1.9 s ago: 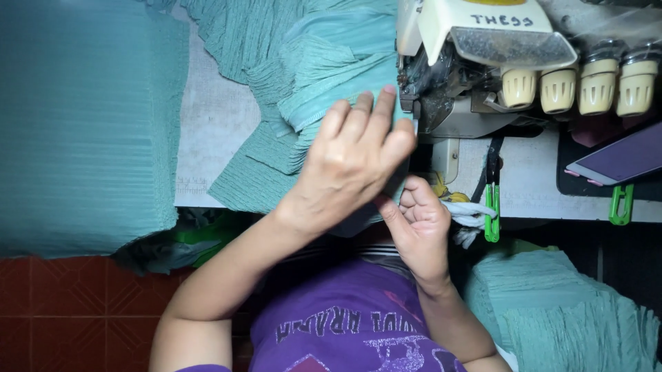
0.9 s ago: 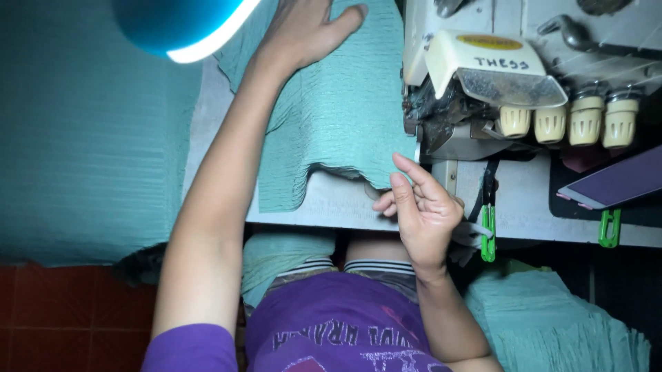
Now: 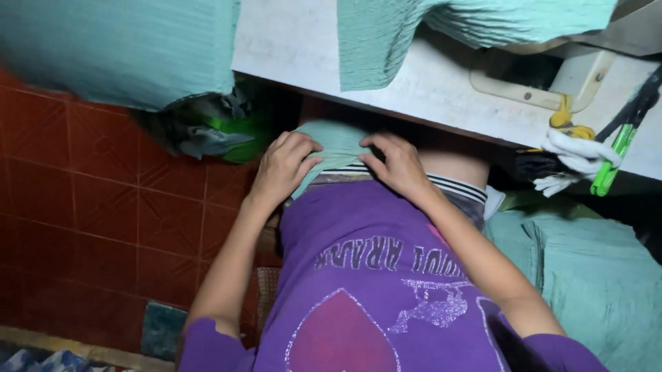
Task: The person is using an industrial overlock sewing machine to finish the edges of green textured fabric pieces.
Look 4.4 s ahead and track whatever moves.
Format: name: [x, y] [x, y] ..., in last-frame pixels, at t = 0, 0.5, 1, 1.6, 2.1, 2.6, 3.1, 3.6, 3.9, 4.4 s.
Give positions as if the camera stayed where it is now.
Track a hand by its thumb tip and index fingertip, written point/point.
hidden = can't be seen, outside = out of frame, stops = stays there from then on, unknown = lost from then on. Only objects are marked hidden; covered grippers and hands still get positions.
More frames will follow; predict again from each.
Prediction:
green crinkled fabric panel: [455, 19] [455, 19] [455, 19] [455, 19] [455, 19] [455, 19] outside outside outside outside
small green fabric strip: [331, 145] [347, 142] [429, 90] outside outside outside outside outside outside outside
left hand: [319, 157]/[318, 151] [343, 156]/[328, 146] [406, 15]/[431, 9] outside outside outside outside outside outside outside
right hand: [361, 156]/[361, 143] [375, 139]/[371, 136] [524, 99]/[519, 78] outside outside outside outside outside outside [400, 189]/[464, 128]

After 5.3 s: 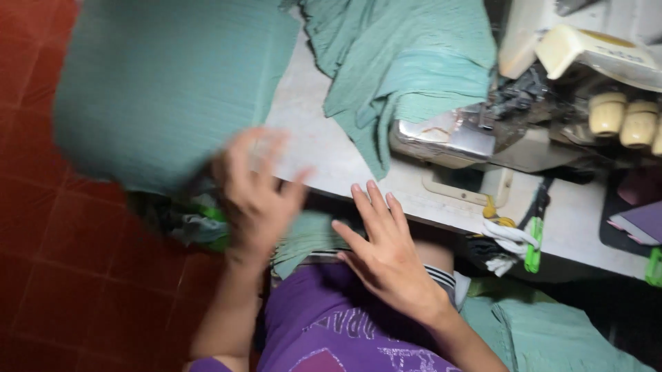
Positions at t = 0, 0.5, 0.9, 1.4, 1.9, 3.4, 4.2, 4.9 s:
green crinkled fabric panel: [171, 88] [196, 106] [180, 58] [354, 173] [402, 159] [396, 155] stops
small green fabric strip: hidden hidden hidden hidden hidden [347, 243] [404, 138] [463, 158]
left hand: [315, 177]/[286, 145] [191, 117]/[189, 118] [184, 119]/[148, 89] [403, 106]/[379, 95] [449, 81]/[420, 78] [341, 243]/[340, 237] [398, 120]/[359, 57] [491, 139]/[481, 136]
right hand: [340, 252]/[338, 214] [269, 177]/[258, 135] [195, 86]/[186, 74] [416, 221]/[377, 221] [451, 197]/[434, 181] [351, 236]/[347, 229] [439, 191]/[436, 176] [493, 166]/[488, 164]

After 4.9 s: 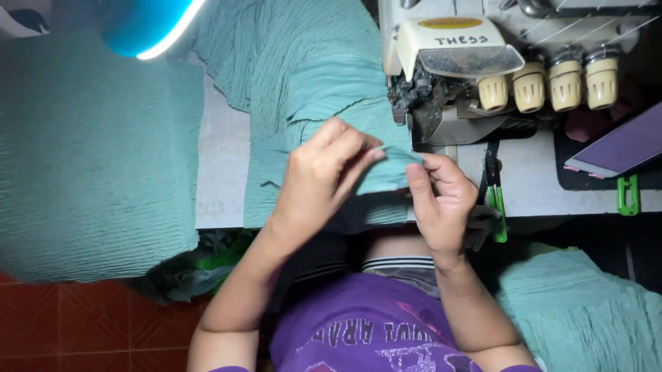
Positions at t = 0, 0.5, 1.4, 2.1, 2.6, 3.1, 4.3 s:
small green fabric strip: [333, 83] [333, 83] [333, 83] [333, 83] [333, 83] [334, 42] hidden
green crinkled fabric panel: [300, 155] [347, 174] [361, 173] [356, 173] [322, 173] [356, 156] [326, 111]
small green fabric strip: [372, 170] [371, 143] [382, 127] [363, 121] [334, 126] [346, 76] hidden
left hand: [381, 151]/[373, 149] [374, 117]/[359, 126] [386, 123]/[388, 106] [385, 124]/[376, 120] [397, 143]/[405, 125] [370, 121]/[374, 64] outside
right hand: [410, 165]/[407, 162] [375, 195]/[373, 175] [382, 190]/[381, 171] [382, 192]/[381, 168] [380, 198]/[385, 195] [381, 203]/[394, 176] [388, 181]/[392, 149]

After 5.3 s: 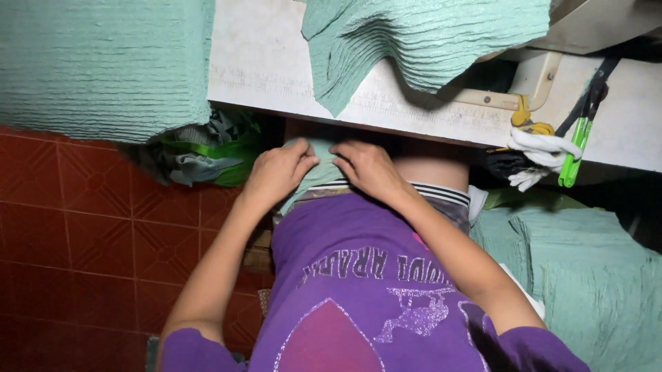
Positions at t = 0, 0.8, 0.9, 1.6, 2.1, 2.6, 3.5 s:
green crinkled fabric panel: [414, 41] [414, 41] [414, 41] [414, 41] [414, 41] [414, 41] outside
small green fabric strip: [321, 165] [356, 160] [382, 153] outside outside [501, 10] outside
left hand: [315, 161]/[309, 164] [323, 137]/[324, 144] [329, 119]/[333, 128] outside outside outside outside
right hand: [335, 160]/[330, 150] [400, 160]/[383, 150] [437, 159]/[422, 145] [618, 45]/[597, 45] [593, 41]/[587, 18] [586, 44]/[540, 22] [587, 43]/[538, 16]

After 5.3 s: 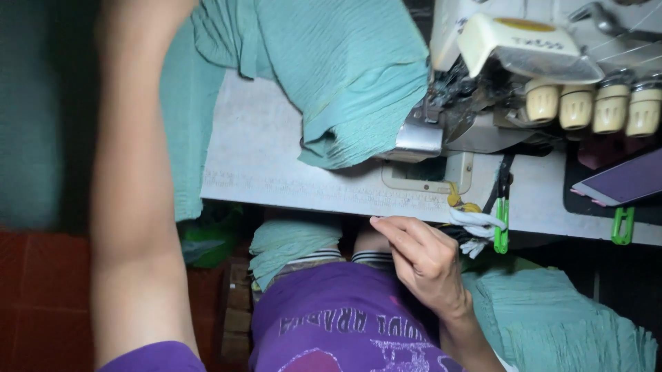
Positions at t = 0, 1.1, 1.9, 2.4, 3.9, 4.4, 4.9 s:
green crinkled fabric panel: [88, 124] [76, 138] [352, 189] [372, 153] [373, 170] stops
small green fabric strip: hidden hidden hidden hidden [322, 260] [356, 137] [380, 125]
left hand: [260, 62]/[260, 62] [77, 173]/[81, 178] [387, 216]/[408, 151] [412, 136]/[408, 76] [314, 252]/[316, 240] [359, 223]/[370, 180] [349, 132]/[338, 90]
right hand: [394, 232]/[375, 223] [122, 116]/[117, 139] [399, 170]/[358, 164] [372, 234]/[363, 224] [328, 276]/[328, 258] [396, 214]/[390, 204] [418, 133]/[415, 133]

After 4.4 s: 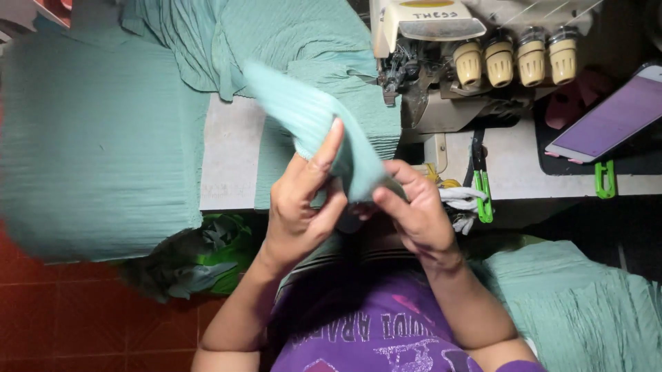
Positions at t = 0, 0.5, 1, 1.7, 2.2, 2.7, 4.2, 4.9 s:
green crinkled fabric panel: [336, 134] [336, 134] [336, 134] [349, 146] [349, 165] [344, 157] [341, 128] [334, 97]
small green fabric strip: [321, 124] [341, 112] [373, 124] [369, 122] [375, 129] [361, 104] [315, 48] hidden
left hand: [334, 196]/[334, 154] [310, 117]/[295, 85] [381, 101]/[374, 101] [372, 99]/[364, 99] [362, 137]/[358, 121] [368, 114]/[361, 116] [363, 82]/[359, 45] outside
right hand: [371, 188]/[366, 181] [374, 113]/[373, 114] [393, 162]/[398, 166] [373, 169]/[370, 155] [398, 143]/[397, 160] [402, 142]/[407, 171] [375, 180]/[386, 152] [385, 141]/[382, 124]

